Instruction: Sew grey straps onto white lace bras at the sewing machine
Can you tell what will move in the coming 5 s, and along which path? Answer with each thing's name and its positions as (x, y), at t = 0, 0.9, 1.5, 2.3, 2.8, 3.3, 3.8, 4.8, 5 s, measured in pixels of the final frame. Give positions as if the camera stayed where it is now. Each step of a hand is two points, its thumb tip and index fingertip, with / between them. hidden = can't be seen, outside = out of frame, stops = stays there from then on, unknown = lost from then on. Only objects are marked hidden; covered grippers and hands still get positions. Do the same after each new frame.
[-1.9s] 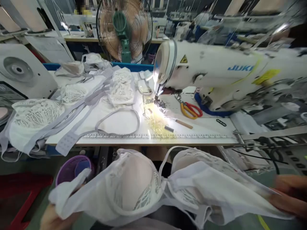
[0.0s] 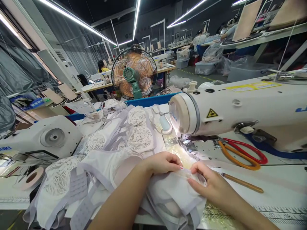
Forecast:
white lace bra with grey trim: (141, 178) (144, 180) (145, 176) (144, 175) (146, 174) stops
left hand: (180, 170)/(181, 171) (190, 173)/(185, 163) (167, 156)/(166, 159) (167, 141)/(161, 149) (170, 141)/(162, 150) (169, 142)/(162, 150) (186, 163)/(180, 160) (185, 166)/(181, 167) (185, 167)/(180, 166)
right hand: (189, 178)/(194, 177) (196, 177)/(184, 169) (185, 161)/(179, 158) (184, 169)/(178, 149) (182, 169)/(189, 167) (187, 171)/(180, 157) (190, 160)/(180, 163) (190, 156)/(188, 165) (189, 156)/(189, 164)

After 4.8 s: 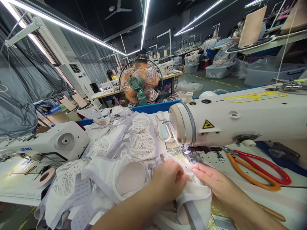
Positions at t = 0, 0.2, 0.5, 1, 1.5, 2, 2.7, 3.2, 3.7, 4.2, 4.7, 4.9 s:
left hand: (187, 178)/(182, 179) (186, 179)/(181, 177) (188, 179)/(183, 172) (191, 180)/(182, 175) (193, 183)/(185, 178) (188, 185)/(185, 180) (188, 180)/(186, 184) (185, 180)/(182, 180) (184, 179)/(180, 176) stops
right hand: (190, 167)/(189, 177) (190, 167)/(190, 176) (188, 169)/(188, 172) (188, 176)/(185, 177) (191, 177)/(194, 185) (190, 176)/(193, 184) (192, 173)/(193, 180) (191, 173)/(192, 179) (185, 167)/(189, 172) (187, 171)/(188, 174) (186, 168)/(190, 174) (186, 168)/(190, 173)

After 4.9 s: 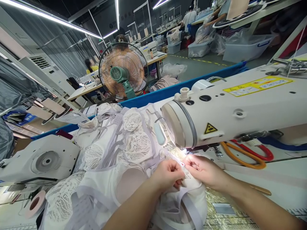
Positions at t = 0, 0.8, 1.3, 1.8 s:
left hand: (184, 177)/(180, 175) (189, 175)/(181, 175) (185, 173)/(181, 171) (179, 174)/(171, 168)
right hand: (184, 166)/(189, 170) (185, 165)/(187, 165) (187, 164)/(190, 166) (194, 169)/(194, 174)

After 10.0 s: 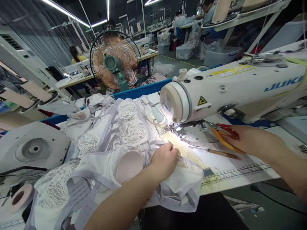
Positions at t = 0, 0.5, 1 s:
left hand: (176, 158)/(177, 156) (176, 159)/(176, 154) (184, 155)/(176, 157)
right hand: (219, 134)/(230, 136) (185, 158)/(185, 164) (184, 152)/(179, 154)

